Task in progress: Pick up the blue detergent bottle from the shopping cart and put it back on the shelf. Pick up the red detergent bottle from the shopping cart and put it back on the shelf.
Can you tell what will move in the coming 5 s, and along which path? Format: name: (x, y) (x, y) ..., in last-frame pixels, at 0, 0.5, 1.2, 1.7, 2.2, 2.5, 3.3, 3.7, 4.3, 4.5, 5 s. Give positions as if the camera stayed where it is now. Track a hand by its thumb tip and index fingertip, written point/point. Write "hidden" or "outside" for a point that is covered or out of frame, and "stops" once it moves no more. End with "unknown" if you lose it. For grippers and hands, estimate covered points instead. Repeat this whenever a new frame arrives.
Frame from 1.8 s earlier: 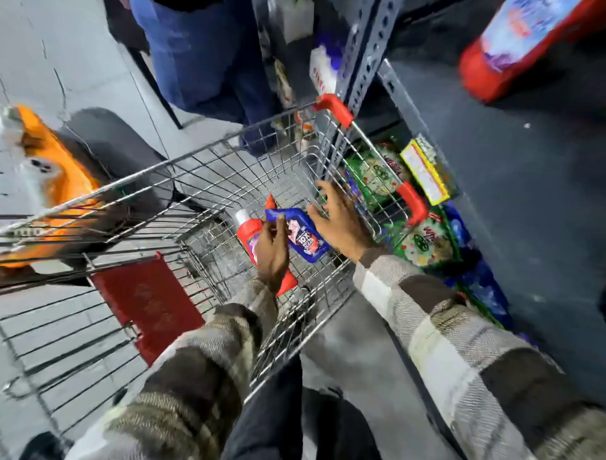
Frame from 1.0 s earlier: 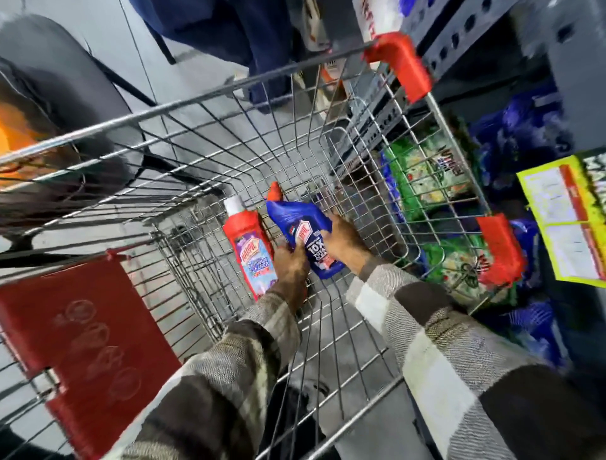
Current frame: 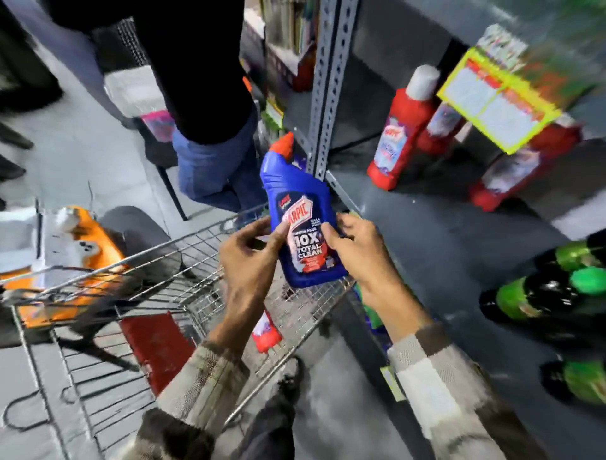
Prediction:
blue Harpic detergent bottle: (302, 220) (386, 261) outside outside outside outside stops
red Harpic detergent bottle: (264, 330) (264, 330) (264, 330) (264, 330) (264, 330) (264, 330) (250, 303) (254, 307) (251, 286) (255, 262) (357, 272)
left hand: (286, 220)/(281, 219) (370, 262)/(373, 248) outside outside outside (574, 408)/(573, 408) (242, 298)/(241, 304) (250, 318)/(252, 325) (245, 293)/(242, 298) (250, 272)/(250, 271) (328, 277)/(324, 262)
right hand: (321, 227)/(315, 225) (403, 279)/(402, 265) outside outside outside (591, 440)/(600, 425) (257, 306)/(265, 297) (260, 315)/(267, 305) (258, 298)/(262, 289) (268, 276)/(275, 265) (363, 290)/(364, 261)

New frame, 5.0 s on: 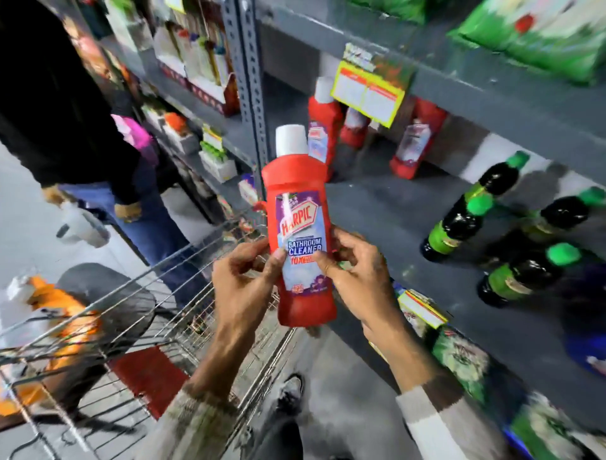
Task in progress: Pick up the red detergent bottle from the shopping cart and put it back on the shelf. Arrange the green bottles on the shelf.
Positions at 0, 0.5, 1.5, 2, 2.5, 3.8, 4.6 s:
red Harpic detergent bottle: (299, 232) (374, 201) (395, 172) (397, 177) (394, 174) (377, 168) (377, 168)
red Harpic detergent bottle: (322, 131) (322, 131) (322, 131) (324, 133) (329, 131) (320, 149) (320, 149)
left hand: (283, 249)/(280, 242) (353, 218)/(355, 209) (370, 187)/(368, 176) (339, 182)/(307, 157) (332, 175)/(312, 162) (398, 254)/(394, 236) (454, 256)/(430, 240)
right hand: (312, 250)/(310, 231) (372, 232)/(388, 217) (384, 199)/(400, 190) (374, 218)/(386, 210) (368, 217)/(379, 213) (419, 263)/(431, 264) (482, 283)/(522, 289)

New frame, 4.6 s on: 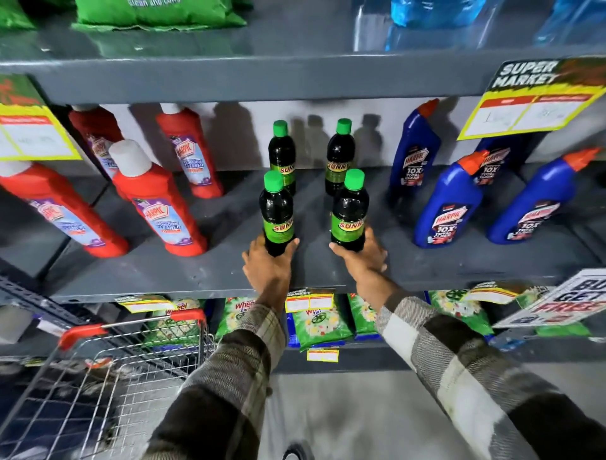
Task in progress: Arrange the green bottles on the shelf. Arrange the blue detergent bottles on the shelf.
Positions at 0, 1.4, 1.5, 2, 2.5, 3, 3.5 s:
blue Harpic detergent bottle: (450, 204) (450, 204) (450, 204) (433, 205) (428, 203) (427, 196) (425, 199)
blue Harpic detergent bottle: (540, 201) (540, 201) (540, 201) (527, 202) (521, 200) stops
left hand: (296, 237)/(270, 237) (383, 267)/(352, 245) (424, 266)/(405, 244) (474, 242)/(411, 217) (462, 236)/(406, 221) (470, 223)/(411, 223) (461, 228)/(416, 227)
right hand: (330, 243)/(358, 225) (388, 250)/(411, 237) (436, 250)/(457, 244) (493, 237)/(561, 212) (486, 227)/(537, 218) (486, 228)/(537, 218) (484, 228)/(528, 222)

